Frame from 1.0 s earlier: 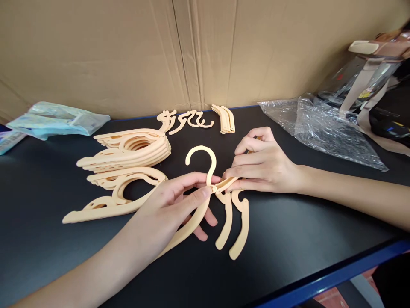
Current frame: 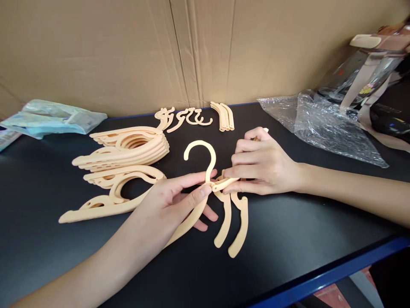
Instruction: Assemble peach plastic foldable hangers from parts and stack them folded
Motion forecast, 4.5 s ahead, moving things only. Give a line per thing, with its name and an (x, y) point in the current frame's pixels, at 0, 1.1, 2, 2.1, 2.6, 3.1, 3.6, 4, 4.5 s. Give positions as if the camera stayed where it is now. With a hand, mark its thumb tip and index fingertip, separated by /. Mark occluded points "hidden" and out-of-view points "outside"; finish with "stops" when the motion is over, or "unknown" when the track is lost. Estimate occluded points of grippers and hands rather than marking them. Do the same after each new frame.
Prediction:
peach foldable hanger with hook: (210, 186) (211, 178) (219, 176) (221, 175) (230, 168) (238, 166) (230, 172) (234, 168) (236, 173)
peach hanger extension piece: (227, 219) (227, 219) (227, 219) (227, 219) (227, 219) (227, 219) (214, 194) (206, 181) (210, 185)
left hand: (222, 185)/(221, 174) (223, 199)/(218, 197) (221, 200)/(226, 186) (220, 201)/(226, 184) (208, 193)/(223, 175) (214, 200)/(231, 192) (217, 208)/(211, 219) (186, 217)/(206, 200) (181, 209)/(201, 185)
right hand: (222, 190)/(225, 177) (220, 181)/(237, 170) (231, 174)/(214, 174) (229, 174)/(217, 172) (221, 156)/(230, 155) (238, 146)/(230, 147) (226, 183)/(218, 174) (242, 170)/(234, 168) (249, 174)/(239, 173)

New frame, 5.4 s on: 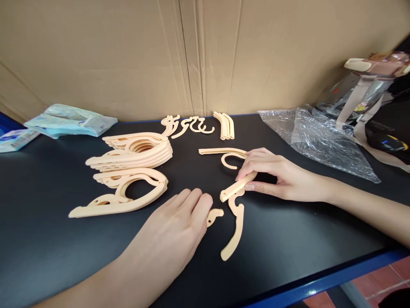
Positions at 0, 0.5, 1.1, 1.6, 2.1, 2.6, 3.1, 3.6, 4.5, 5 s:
peach foldable hanger with hook: (240, 185) (241, 188) (239, 196) (241, 192) (243, 190) (242, 193) (241, 195) stops
peach hanger extension piece: (214, 215) (212, 209) (211, 214) (210, 213) (211, 213) (209, 213) (212, 211) (210, 209) (214, 209) (132, 237)
left hand: (201, 210)/(203, 225) (206, 208)/(203, 227) (226, 223)/(205, 229) (221, 218)/(205, 229) (221, 218)/(205, 229) (217, 214)/(203, 230) (213, 216)/(203, 230) (212, 215)/(202, 227) (211, 212)/(201, 228) (214, 215)/(202, 233)
right hand: (244, 190)/(241, 187) (244, 197)/(240, 192) (242, 208)/(236, 201) (241, 204)/(236, 198) (241, 206)/(238, 197) (243, 207)/(239, 198) (241, 208)/(240, 201) stops

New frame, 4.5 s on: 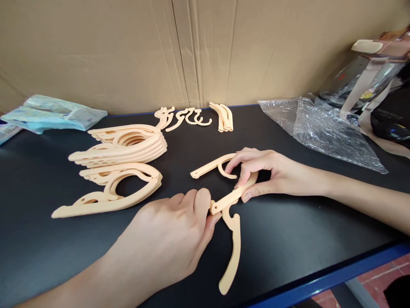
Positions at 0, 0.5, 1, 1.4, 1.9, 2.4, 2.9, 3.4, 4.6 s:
peach foldable hanger with hook: (238, 192) (239, 193) (245, 195) (249, 192) (253, 189) (253, 185) (250, 182) (246, 185) (233, 192)
peach hanger extension piece: (211, 205) (119, 239) (160, 194) (215, 175) (234, 182) (233, 195) hidden hidden (222, 158)
peach hanger extension piece: (235, 245) (235, 245) (235, 245) (235, 245) (235, 245) (235, 245) (235, 245) (235, 245) (204, 233)
left hand: (208, 209)/(198, 225) (212, 212)/(198, 231) (206, 220)/(211, 217) (188, 212)/(227, 202) (234, 239)/(244, 214) (228, 237)/(247, 224) (197, 200)/(230, 193) (192, 186)/(216, 181) (213, 202)/(214, 182)
right hand: (241, 203)/(244, 196) (242, 204)/(242, 197) (246, 209)/(241, 198) (248, 208)/(242, 194) (247, 217)/(227, 169) (247, 218)/(219, 163) (250, 222)/(223, 175) (242, 201)/(226, 178) (243, 187)/(232, 177)

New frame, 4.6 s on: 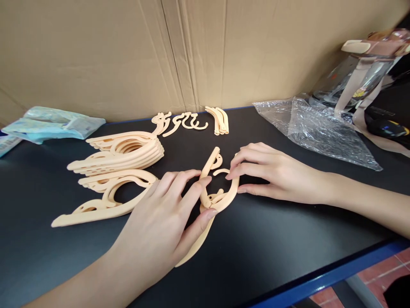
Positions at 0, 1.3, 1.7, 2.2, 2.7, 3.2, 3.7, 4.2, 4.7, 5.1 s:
peach foldable hanger with hook: (229, 195) (218, 207) (204, 189) (210, 201) (197, 196) (190, 198) (169, 191) (163, 192) stops
peach hanger extension piece: (217, 162) (220, 164) (217, 162) (212, 157) (188, 156) (183, 157) (183, 157) (191, 163) (191, 162) (191, 158)
peach hanger extension piece: (201, 237) (205, 235) (229, 254) (230, 258) (279, 212) (274, 181) (259, 187) (258, 187) (247, 202) (243, 204)
left hand: (210, 206)/(211, 186) (209, 230)/(207, 239) (237, 259)/(227, 243) (215, 221)/(211, 206) (209, 210)/(191, 204) (208, 214)/(185, 203) (207, 219)/(228, 207) (210, 214)/(219, 217) (217, 215)/(218, 217) (218, 212)/(220, 219)
right hand: (239, 190)/(229, 180) (244, 217)/(253, 207) (242, 226)/(244, 212) (253, 251)/(237, 232) (259, 197)/(249, 210) (264, 196)/(256, 183) (260, 193)/(270, 192) (254, 197)/(258, 198) (250, 207)/(265, 216) (247, 207)/(258, 218)

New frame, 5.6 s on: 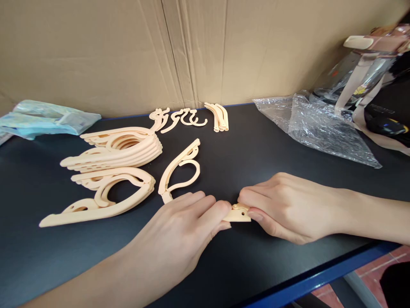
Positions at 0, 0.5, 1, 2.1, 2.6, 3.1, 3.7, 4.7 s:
peach foldable hanger with hook: (165, 192) (166, 191) (167, 191) (173, 191) (187, 184) (219, 186) (244, 208) (229, 208)
peach hanger extension piece: (192, 154) (189, 150) (190, 151) (191, 153) (193, 149) (193, 149) (229, 170) hidden
peach hanger extension piece: (241, 207) (247, 207) (249, 210) (243, 194) (239, 212) (245, 171) (215, 179) (200, 218)
left hand: (222, 216)/(221, 227) (222, 214)/(222, 225) (223, 217)/(226, 222) (213, 227)/(232, 233) (226, 233)/(235, 224) (208, 206)/(222, 194) (203, 198)/(213, 175) (225, 234)/(221, 175)
right hand: (245, 211)/(257, 221) (253, 212)/(264, 221) (255, 233)/(263, 219) (253, 221)/(252, 187) (250, 268)/(247, 224) (262, 174)/(242, 172) (250, 167)/(240, 159) (251, 208)/(215, 182)

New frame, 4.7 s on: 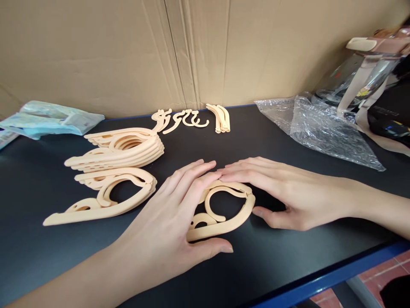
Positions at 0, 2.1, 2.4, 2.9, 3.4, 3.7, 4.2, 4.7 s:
peach foldable hanger with hook: (231, 210) (105, 203) (113, 203) (112, 203) (108, 203) (106, 204) stops
peach hanger extension piece: (202, 219) (65, 211) (78, 209) (77, 208) (72, 206) stops
right hand: (252, 210)/(217, 183) (120, 217)/(132, 192) (122, 219)/(132, 190) (131, 215)/(137, 181) (133, 208)/(141, 182) (129, 212)/(140, 181) stops

